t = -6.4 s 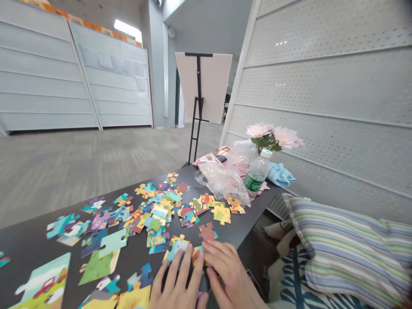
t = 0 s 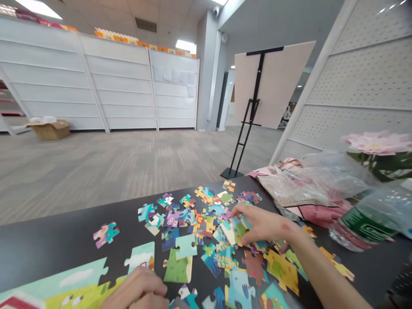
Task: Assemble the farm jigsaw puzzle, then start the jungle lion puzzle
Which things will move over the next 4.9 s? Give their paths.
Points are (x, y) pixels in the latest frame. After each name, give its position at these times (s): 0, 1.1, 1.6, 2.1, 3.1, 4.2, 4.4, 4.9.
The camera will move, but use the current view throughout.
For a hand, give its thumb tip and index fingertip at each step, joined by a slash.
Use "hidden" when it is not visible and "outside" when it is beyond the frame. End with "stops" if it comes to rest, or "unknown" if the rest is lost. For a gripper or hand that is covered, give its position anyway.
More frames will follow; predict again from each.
yellow and orange puzzle piece: hidden hidden hidden hidden hidden (161, 293) (163, 281) (163, 237)
dark blue patterned puzzle piece: hidden hidden hidden hidden (200, 236) (212, 219) stops
right hand: (245, 245)/(232, 219) (245, 228)/(241, 210) (215, 246)/(205, 218) (228, 229)/(222, 224) (209, 254)/(203, 247) (214, 228)/(208, 219) stops

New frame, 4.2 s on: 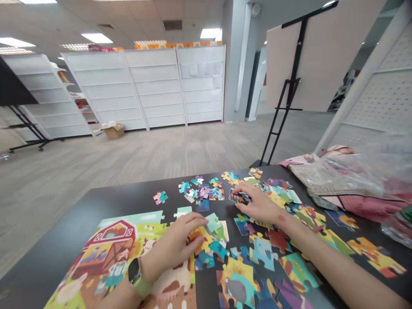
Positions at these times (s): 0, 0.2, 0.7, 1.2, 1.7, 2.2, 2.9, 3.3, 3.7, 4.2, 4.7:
yellow and orange puzzle piece: (198, 235) (199, 229) (198, 202) (125, 212) hidden hidden hidden hidden hidden hidden hidden
yellow, grey and teal puzzle section: (237, 283) (237, 283) (237, 283) (237, 283) (237, 283) (237, 283) (229, 277) (245, 272) (247, 273) (235, 284) (235, 286)
left hand: (200, 236)/(209, 226) (203, 229)/(209, 219) (208, 207)/(210, 198) (133, 207)/(135, 201) (131, 275)/(127, 235) (109, 260)/(107, 228) (208, 301)/(212, 256) (195, 286)/(198, 264) (190, 301)/(207, 282) outside/(214, 304) (196, 308)/(212, 285)
right hand: (238, 204)/(233, 196) (239, 202)/(234, 195) (238, 202)/(234, 195) (237, 200)/(234, 188) (240, 198)/(237, 186) (161, 239)/(159, 226) (225, 286)/(218, 262) (256, 256)/(246, 246) (270, 261)/(259, 258) outside outside/(248, 293)

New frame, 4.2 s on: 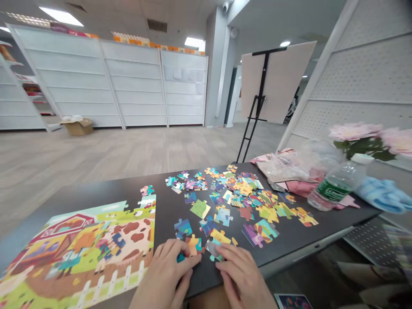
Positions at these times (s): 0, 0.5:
left hand: (184, 269)/(202, 262) (186, 271)/(199, 250)
right hand: (229, 271)/(215, 269) (235, 259)/(226, 250)

